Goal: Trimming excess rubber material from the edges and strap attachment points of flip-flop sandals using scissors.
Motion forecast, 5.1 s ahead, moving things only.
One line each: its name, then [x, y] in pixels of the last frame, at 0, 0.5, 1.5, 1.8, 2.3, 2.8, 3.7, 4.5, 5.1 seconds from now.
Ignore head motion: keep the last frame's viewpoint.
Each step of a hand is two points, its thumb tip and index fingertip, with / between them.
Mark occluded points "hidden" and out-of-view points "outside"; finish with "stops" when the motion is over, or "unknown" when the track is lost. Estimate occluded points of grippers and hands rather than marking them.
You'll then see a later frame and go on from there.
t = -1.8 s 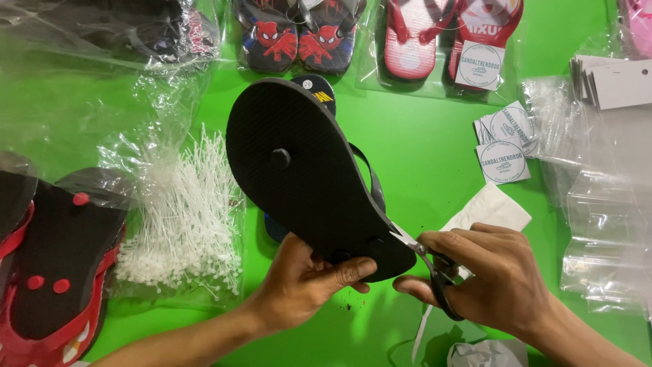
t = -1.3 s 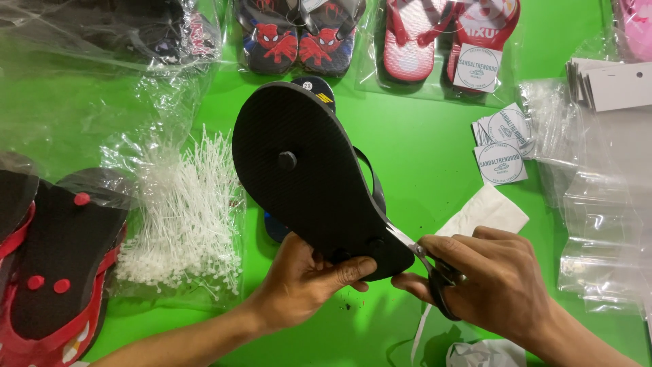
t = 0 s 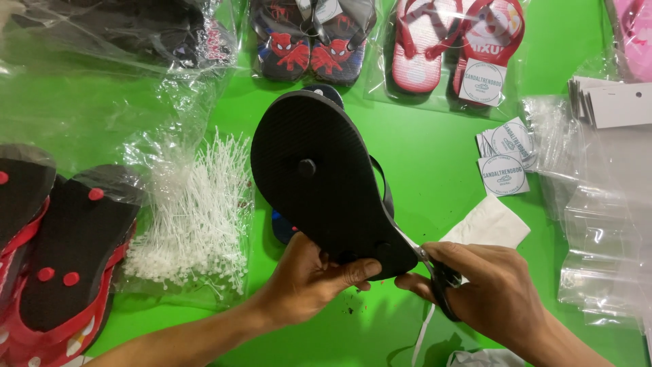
black Spider-Man flip-flop: [326, 191] [368, 193] [399, 236] [400, 222] [335, 236] [309, 209] [315, 216] [320, 261] [417, 264]
black-handled scissors: [430, 265] [469, 236] [543, 192] [566, 200] [506, 259] [465, 249] [467, 256] [480, 248] [516, 218]
left hand: [379, 268]/[381, 245] [366, 264]/[366, 228] [343, 251]/[342, 237] [322, 253]/[328, 218] [368, 282]/[379, 251] [343, 253]/[356, 228] [349, 257]/[359, 224] [327, 258]/[355, 225] [349, 252]/[369, 249]
right hand: [401, 288]/[421, 258] [433, 254]/[437, 229] [496, 220]/[496, 184] [505, 219]/[513, 188] [449, 275]/[462, 232] [429, 272]/[446, 218] [436, 256]/[460, 238] [452, 258]/[456, 225] [475, 236]/[465, 226]

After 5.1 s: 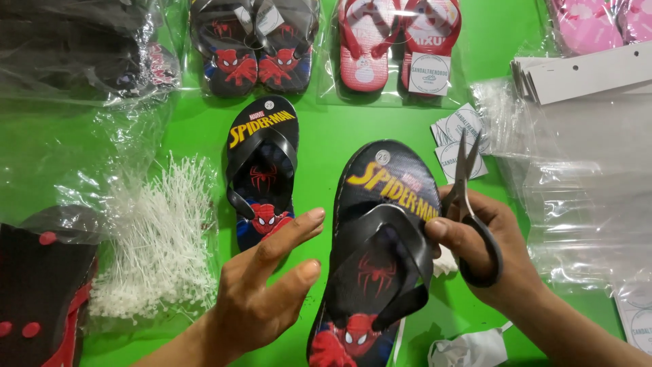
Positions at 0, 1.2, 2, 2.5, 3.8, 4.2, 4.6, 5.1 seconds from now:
black Spider-Man flip-flop: [379, 263] [387, 283] [382, 269] [379, 254] [261, 229] [270, 232] stops
black-handled scissors: [466, 204] [446, 209] [453, 216] [480, 231] [412, 251] [411, 252] [413, 256] [412, 258]
left hand: [306, 262]/[319, 257] [324, 292]/[330, 255] [259, 275]/[325, 256] [337, 325]/[352, 253] [265, 252]/[246, 223] [277, 251]/[266, 229] [279, 250]/[263, 210] [279, 253]/[276, 228]
right hand: [429, 227]/[422, 219] [416, 234]/[403, 215] [420, 244]/[413, 207] [439, 239]/[436, 199] [393, 281]/[401, 236] [393, 281]/[404, 236] [393, 272]/[410, 243] [388, 285]/[409, 250]

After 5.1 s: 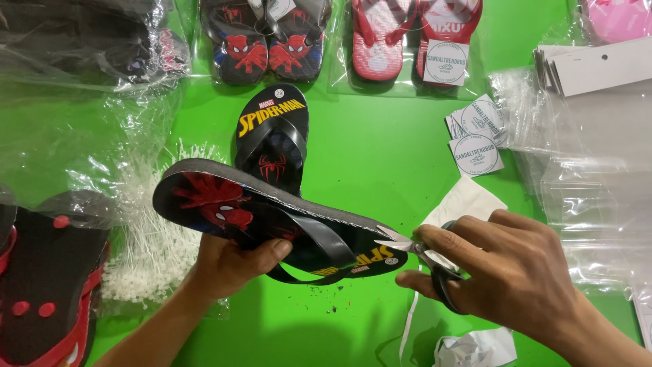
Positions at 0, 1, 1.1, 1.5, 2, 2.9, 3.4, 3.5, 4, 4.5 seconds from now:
black Spider-Man flip-flop: [277, 224] [281, 226] [281, 227] [288, 234] [289, 234] [286, 218] [218, 159] [226, 160] [334, 158] [389, 143]
black Spider-Man flip-flop: [271, 151] [271, 151] [271, 151] [271, 151] [271, 151] [271, 151] [271, 151] [271, 151] [271, 151] [271, 170]
black-handled scissors: [422, 253] [422, 256] [422, 256] [420, 262] [419, 263] [450, 237] [425, 264] [426, 258] [438, 131] [441, 58]
left hand: [286, 243]/[284, 218] [289, 247]/[290, 229] [288, 247]/[291, 232] [294, 254]/[295, 223] [295, 254]/[296, 230] [293, 240]/[292, 200] [223, 189]/[262, 185] [231, 196]/[282, 197] [290, 261]/[316, 209] [210, 167]/[216, 141]
right hand: [397, 279]/[419, 244] [408, 269]/[428, 250] [410, 267]/[427, 248] [401, 282]/[423, 251] [407, 282]/[423, 248] [420, 260]/[426, 221] [407, 279]/[406, 246] [407, 274]/[421, 252] [395, 146]/[389, 120] [413, 83]/[415, 74]

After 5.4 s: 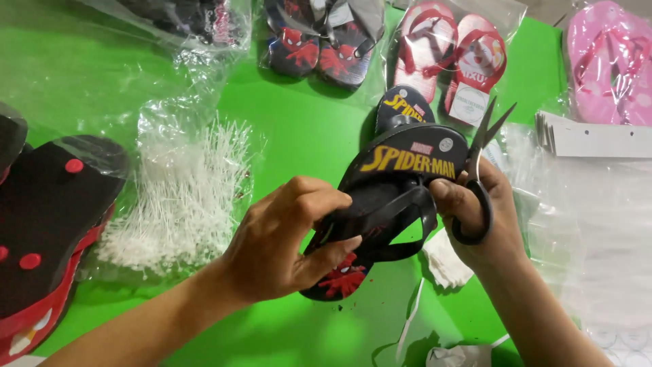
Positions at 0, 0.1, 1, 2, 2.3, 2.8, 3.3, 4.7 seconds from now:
black Spider-Man flip-flop: [385, 209] [399, 214] [405, 162] [422, 184] [423, 184] [418, 188] [418, 186] [412, 185]
black-handled scissors: [475, 171] [493, 177] [479, 260] [418, 267] [422, 272] [423, 273] [423, 271] [421, 263]
left hand: [353, 240]/[342, 203] [357, 253]/[339, 178] [360, 239]/[364, 218] [367, 258]/[361, 243] [377, 259]/[375, 241] [382, 261]/[381, 243] [376, 260]/[379, 239] [378, 252]/[377, 235]
right hand: [432, 188]/[424, 154] [455, 187]/[443, 161] [446, 276]/[459, 232] [416, 268]/[427, 254] [424, 277]/[430, 260] [430, 275]/[434, 257] [418, 274]/[435, 263] [412, 262]/[428, 256]

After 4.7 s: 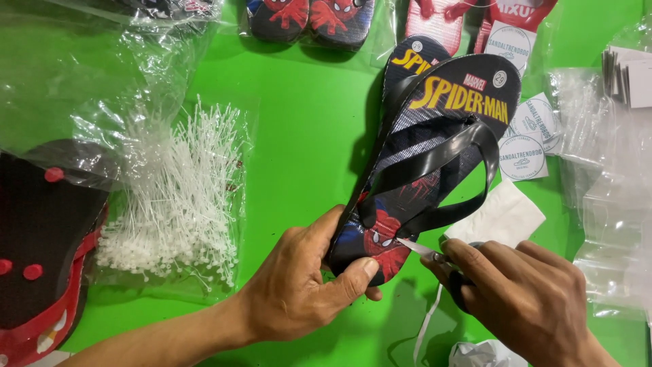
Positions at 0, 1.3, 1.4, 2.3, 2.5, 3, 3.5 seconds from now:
black Spider-Man flip-flop: [426, 171] [448, 210] [450, 211] [388, 228] [391, 228] [391, 235] [393, 238]
black-handled scissors: [440, 261] [552, 242] [555, 244] [454, 272] [447, 270] [453, 281] [451, 280]
left hand: [378, 263]/[382, 236] [380, 285]/[393, 248] [381, 282]/[396, 248] [362, 268]/[349, 233] [364, 264]/[353, 218] [360, 258]/[353, 217] [360, 257]/[350, 224]
right hand: [429, 260]/[449, 254] [493, 246]/[503, 220] [495, 248]/[504, 224] [418, 293]/[447, 258] [419, 295]/[443, 260] [429, 314]/[443, 275] [423, 308]/[449, 278]

